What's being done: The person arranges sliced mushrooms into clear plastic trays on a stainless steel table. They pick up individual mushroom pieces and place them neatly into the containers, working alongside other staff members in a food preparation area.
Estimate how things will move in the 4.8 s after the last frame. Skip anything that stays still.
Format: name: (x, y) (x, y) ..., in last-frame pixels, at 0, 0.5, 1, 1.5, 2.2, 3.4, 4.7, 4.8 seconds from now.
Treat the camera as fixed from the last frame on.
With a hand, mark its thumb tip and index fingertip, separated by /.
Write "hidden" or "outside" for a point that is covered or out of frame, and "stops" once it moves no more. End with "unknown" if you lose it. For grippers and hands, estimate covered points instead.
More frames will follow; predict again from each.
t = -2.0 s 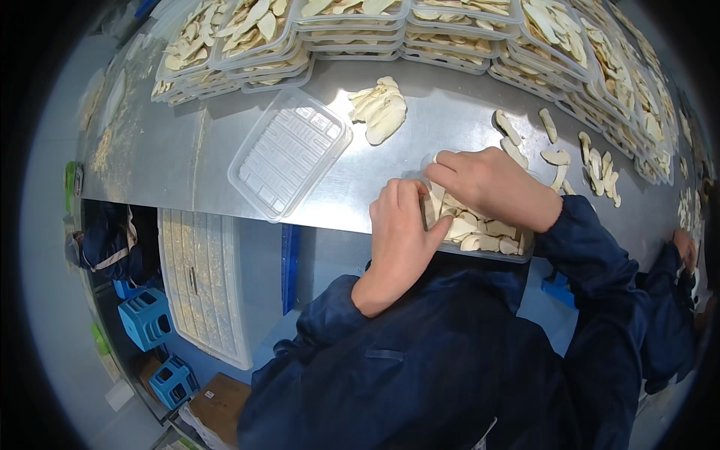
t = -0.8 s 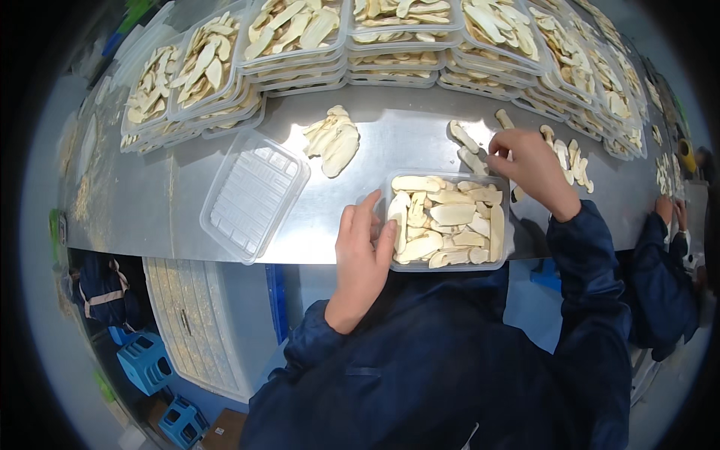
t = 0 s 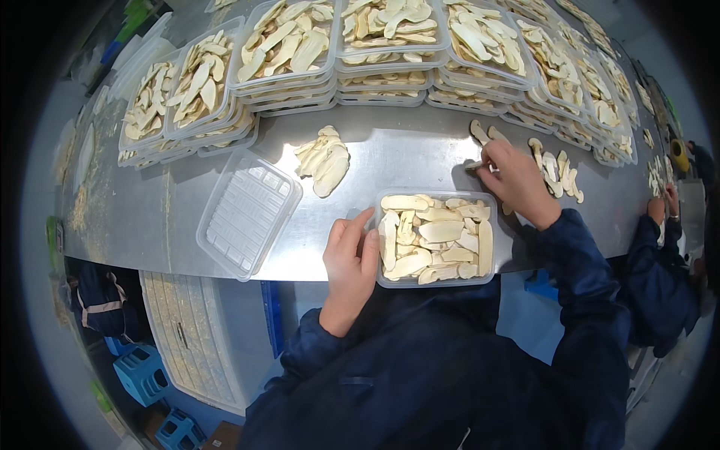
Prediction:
broad white mushroom slice: (476, 165) (473, 164) (402, 212) stops
dark-capped mushroom slice: (479, 133) (479, 133) (479, 133) (479, 133) (483, 135) (409, 223) (401, 223) (401, 223)
short white mushroom slice: (497, 135) (497, 135) (497, 135) (497, 135) (497, 135) (497, 135) (474, 151) (475, 151)
right hand: (483, 171)/(487, 159) (488, 174)/(489, 160) (422, 224)/(418, 203) (507, 146)/(515, 136) (486, 146)/(497, 138) (432, 234)/(435, 218) (477, 160)/(481, 138) (483, 167)/(488, 142)

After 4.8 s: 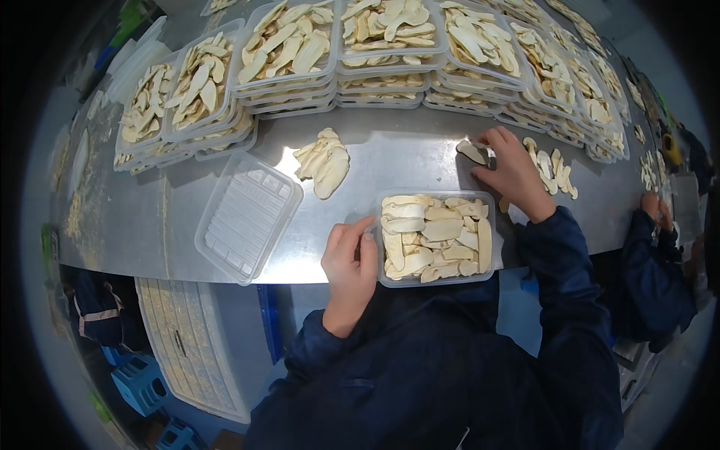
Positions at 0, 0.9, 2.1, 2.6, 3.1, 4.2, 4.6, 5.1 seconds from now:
short white mushroom slice: (471, 151) (397, 236) (403, 234) stops
slender cream mushroom slice: (522, 202) (522, 202) (520, 202) (503, 213) (461, 232) (400, 243) stops
left hand: (366, 234)/(370, 218) (366, 234)/(371, 218) (352, 233)/(360, 218) (347, 233)/(355, 219) (361, 229)/(367, 217) (349, 236)/(361, 227) (347, 233)/(358, 225) (360, 233)/(367, 222)
right hand: (478, 167)/(483, 142) (420, 247)/(422, 231) (528, 208)/(523, 198) (511, 220)/(514, 212) (474, 243)/(478, 232) (533, 224)/(543, 231) (548, 227)/(548, 226) (543, 221)/(549, 218)

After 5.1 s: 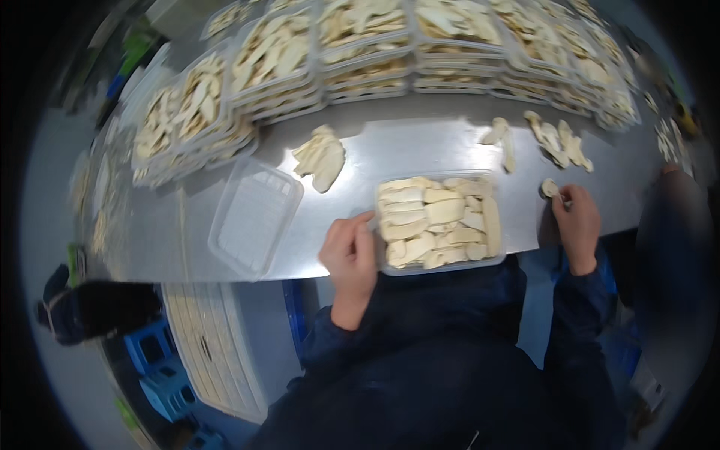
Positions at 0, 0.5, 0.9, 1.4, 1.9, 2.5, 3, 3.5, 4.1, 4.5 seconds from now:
small curved mushroom slice: (551, 189) (403, 242) stops
thin tan-capped mushroom slice: hidden hidden hidden hidden (551, 175) (545, 188) (545, 188) (545, 188) (549, 191) (538, 200)
small oblong mushroom slice: hidden hidden hidden hidden (564, 136) (570, 141) (578, 168) stops
tapered cream mushroom slice: hidden hidden hidden hidden hidden (567, 159) (553, 188) (560, 176) stops
right hand: (556, 197)/(562, 192) (420, 248)/(419, 232) (478, 206)/(482, 195) (580, 150)/(575, 133) (567, 182)/(571, 177) (575, 146)/(572, 140) (567, 195)/(562, 189) (565, 190)/(571, 182) (557, 201)/(553, 193) (550, 206)/(554, 199)

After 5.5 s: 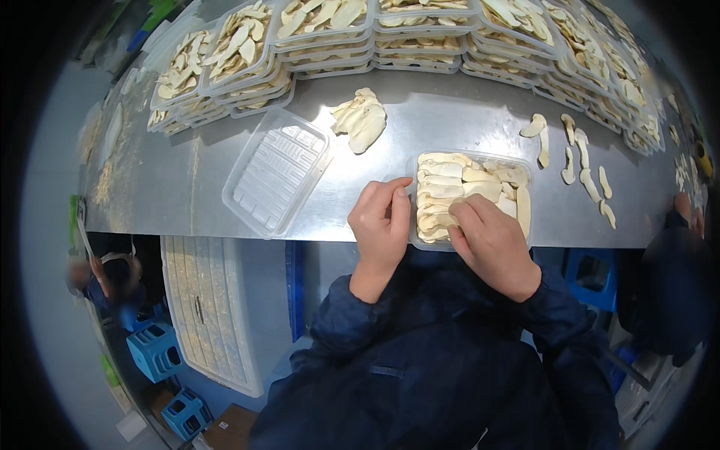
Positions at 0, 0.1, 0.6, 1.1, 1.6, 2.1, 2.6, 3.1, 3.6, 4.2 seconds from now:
small oblong mushroom slice: (604, 181) (604, 181) (604, 181) (610, 168) (603, 167) (458, 235) (438, 237) (440, 237) (440, 235) (437, 241)
left hand: (400, 187)/(407, 179) (401, 187)/(408, 178) (389, 186)/(398, 179) (384, 188)/(393, 180) (390, 188)/(397, 179) (400, 184)/(408, 176) (401, 188)/(409, 180) (409, 242)/(408, 221) (420, 250)/(414, 218) (413, 251)/(406, 244)
right hand: (457, 230)/(458, 215) (458, 230)/(458, 215) (614, 171)/(613, 167) (618, 174)/(614, 165) (608, 182)/(613, 175) (481, 246)/(479, 227) (463, 242)/(463, 230) (490, 224)/(490, 230) (502, 207)/(492, 236) (504, 217)/(493, 244)

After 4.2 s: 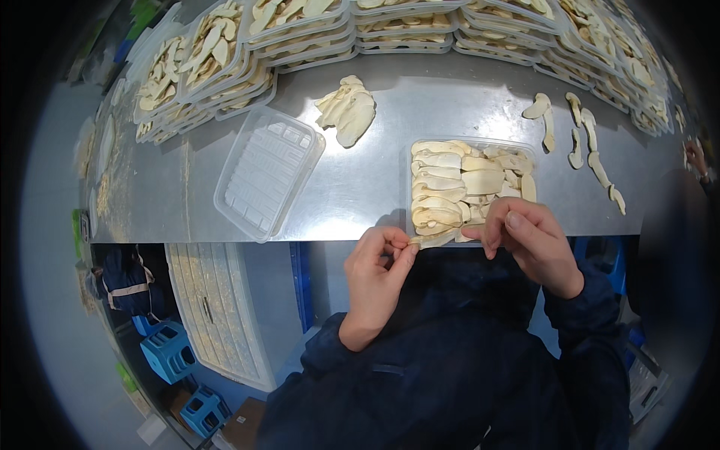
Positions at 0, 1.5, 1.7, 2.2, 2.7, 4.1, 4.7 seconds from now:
left hand: (411, 247)/(404, 240) (408, 234)/(405, 204) (409, 233)/(405, 202) (411, 238)/(408, 205) (407, 254)/(402, 219) (425, 238)/(422, 199) (412, 269)/(409, 233)
right hand: (505, 213)/(494, 242) (526, 189)/(505, 210) (521, 178)/(499, 205) (517, 172)/(495, 200) (519, 202)/(496, 228) (495, 221)/(499, 216) (508, 207)/(493, 244)

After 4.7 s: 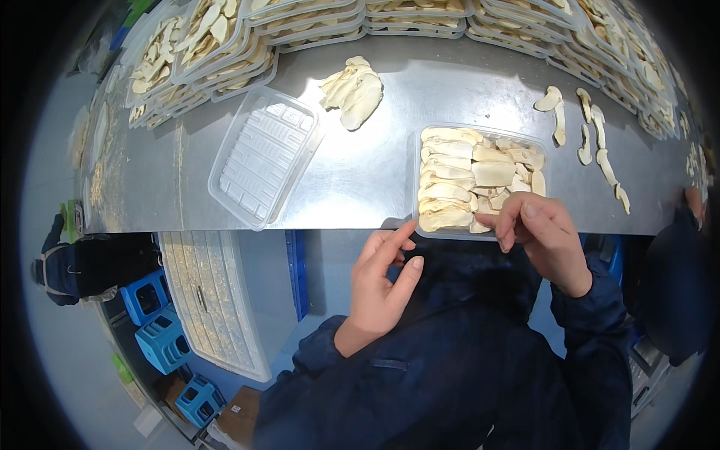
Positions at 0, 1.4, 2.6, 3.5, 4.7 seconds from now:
narrow capped mushroom slice: (622, 198) (622, 198) (487, 141) stops
small grey-edged mushroom slice: (585, 145) (585, 145) (585, 145) (567, 147) (486, 154)
left hand: (417, 261)/(415, 222) (350, 174)/(349, 144) (359, 163)/(363, 145) (352, 165)/(357, 147) (360, 164)/(364, 148)
right hand: (522, 200)/(504, 237) (640, 195)/(639, 193) (506, 153)/(505, 138) (583, 155)/(585, 152) (507, 164)/(512, 153)

